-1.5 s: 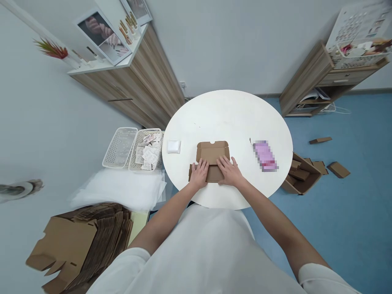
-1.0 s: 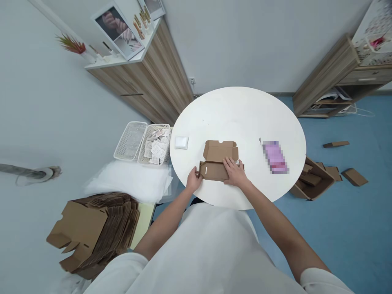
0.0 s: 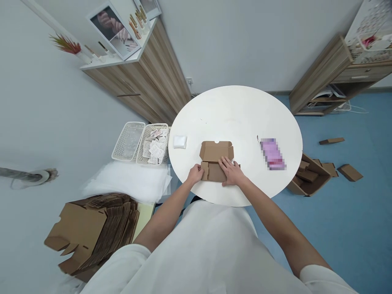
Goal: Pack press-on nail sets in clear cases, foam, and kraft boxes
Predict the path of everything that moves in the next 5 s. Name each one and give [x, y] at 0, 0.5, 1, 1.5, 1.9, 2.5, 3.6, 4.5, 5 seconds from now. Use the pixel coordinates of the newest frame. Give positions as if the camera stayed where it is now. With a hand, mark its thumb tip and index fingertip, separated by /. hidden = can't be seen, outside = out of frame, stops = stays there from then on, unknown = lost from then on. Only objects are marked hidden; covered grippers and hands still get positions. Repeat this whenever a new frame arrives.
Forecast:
kraft cardboard mailer box: [217, 162] [216, 161] [216, 161] [219, 159] [220, 159] [220, 158] [222, 153] stops
white foam-wrapped packet: [179, 141] [179, 141] [179, 141] [179, 141] [179, 141] [179, 141] [178, 141] [204, 151] [221, 166]
left hand: [201, 170]/[202, 169] [204, 170]/[201, 166] [211, 183]/[207, 160] [212, 182]/[209, 158] [214, 183]/[210, 158] [213, 177]/[206, 165] [177, 145]/[173, 141] [199, 159]/[199, 150] [223, 176]/[219, 166]
right hand: [222, 185]/[219, 161] [222, 185]/[218, 161] [223, 182]/[221, 159] [233, 175]/[236, 163] [232, 171]/[233, 168] [231, 172]/[236, 169] [187, 145]/[190, 143] [210, 160]/[215, 156] [228, 174]/[226, 168]

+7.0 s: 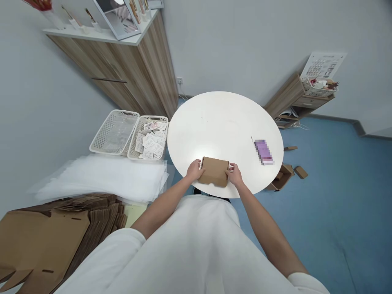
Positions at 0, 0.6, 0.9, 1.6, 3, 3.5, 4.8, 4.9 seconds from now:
kraft cardboard mailer box: [214, 171] [214, 168] [216, 164] [215, 158] [224, 169] [220, 171] [235, 188] [239, 191]
left hand: [204, 169]/[201, 162] [201, 182]/[203, 166] [204, 163]/[204, 163] [202, 153]/[205, 151] [213, 176]/[212, 168] [218, 175]/[211, 167] [237, 179]/[233, 173] [245, 181]/[241, 176]
right hand: [227, 171]/[230, 164] [223, 184]/[228, 171] [230, 165]/[228, 167] [229, 151]/[233, 162] [235, 175]/[237, 169] [242, 175]/[241, 170] [259, 188]/[257, 186] [266, 191]/[263, 191]

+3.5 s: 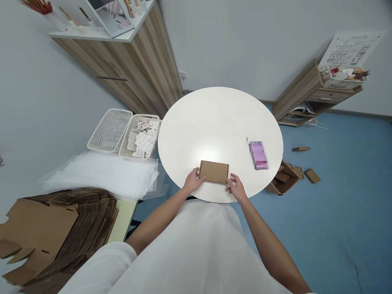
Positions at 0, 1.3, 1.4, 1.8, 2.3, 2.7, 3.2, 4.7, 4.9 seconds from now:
kraft cardboard mailer box: [214, 172] [229, 190] [233, 194] [265, 199] [295, 181] [295, 181] hidden hidden hidden
left hand: [205, 178]/[199, 169] [223, 184]/[222, 177] [231, 187]/[230, 181] [281, 199]/[280, 187] [296, 190]/[290, 174] [260, 183]/[256, 175] [182, 187]/[180, 179] [142, 147]/[142, 146] [144, 149]/[144, 147]
right hand: [229, 180]/[231, 174] [246, 196]/[247, 192] [254, 200]/[252, 199] [304, 216]/[302, 213] [328, 220]/[334, 217] [298, 194]/[291, 189] [204, 186]/[203, 183] [147, 145]/[145, 141] [149, 146]/[149, 142]

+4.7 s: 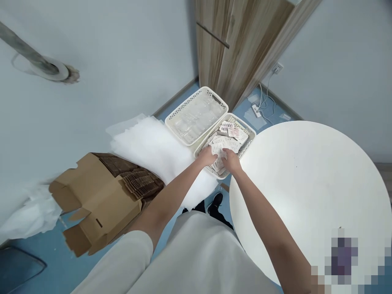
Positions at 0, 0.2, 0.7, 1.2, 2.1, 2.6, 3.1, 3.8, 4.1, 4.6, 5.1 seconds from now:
card of pink press-on nails: [219, 150] [218, 150] [225, 143] [257, 199] [309, 281] [309, 273] [278, 246] [244, 197] [242, 195] [246, 183] [246, 181]
left hand: [217, 156]/[214, 151] [216, 157]/[214, 151] [220, 146]/[222, 134] [255, 199]/[254, 169] [314, 288]/[305, 273] [312, 281]/[304, 267] [272, 258]/[274, 234] [238, 204]/[242, 191] [237, 203]/[240, 189] [239, 190]/[242, 176] [240, 186]/[243, 172]
right hand: [224, 158]/[223, 149] [222, 156]/[222, 149] [227, 151]/[232, 148] [269, 212]/[265, 204] outside/[300, 285] [310, 289]/[327, 267] [278, 261]/[289, 237] [244, 207]/[252, 193] [241, 205]/[253, 193] [245, 195]/[255, 184] [246, 192]/[257, 181]

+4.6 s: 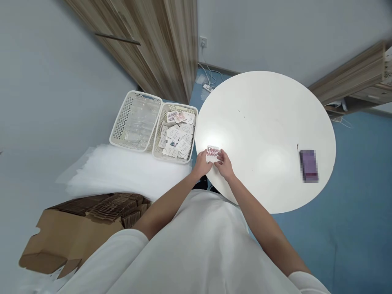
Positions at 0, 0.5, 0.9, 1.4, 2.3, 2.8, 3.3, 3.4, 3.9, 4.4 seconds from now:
clear plastic hinged case: hidden hidden hidden hidden hidden hidden hidden hidden [134, 134] [124, 137]
left hand: [210, 163]/[207, 150] [209, 159]/[206, 146] [209, 159]/[206, 146] [208, 173]/[206, 162] [175, 224]/[171, 207] [132, 210]/[132, 192] [127, 146]/[122, 139] [130, 142]/[124, 134] [137, 139]/[131, 129] [125, 140]/[112, 133]
right hand: [215, 164]/[221, 150] [215, 160]/[221, 147] [217, 162]/[222, 149] [231, 181]/[230, 170] [203, 202]/[200, 195] [165, 192]/[164, 185] [144, 138]/[141, 134] [142, 136]/[139, 132] [137, 132]/[137, 132] [127, 133]/[128, 131]

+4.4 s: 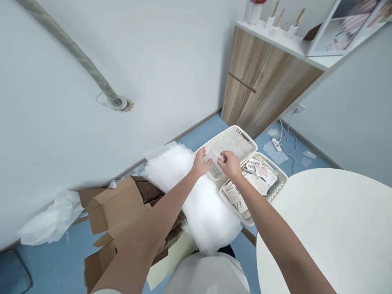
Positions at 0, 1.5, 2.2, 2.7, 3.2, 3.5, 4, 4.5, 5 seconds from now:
clear plastic hinged case: [213, 158] outside outside outside outside outside outside outside outside
left hand: [212, 160]/[205, 148] outside outside outside outside outside outside outside outside
right hand: [220, 159]/[220, 156] outside outside outside outside outside outside outside outside

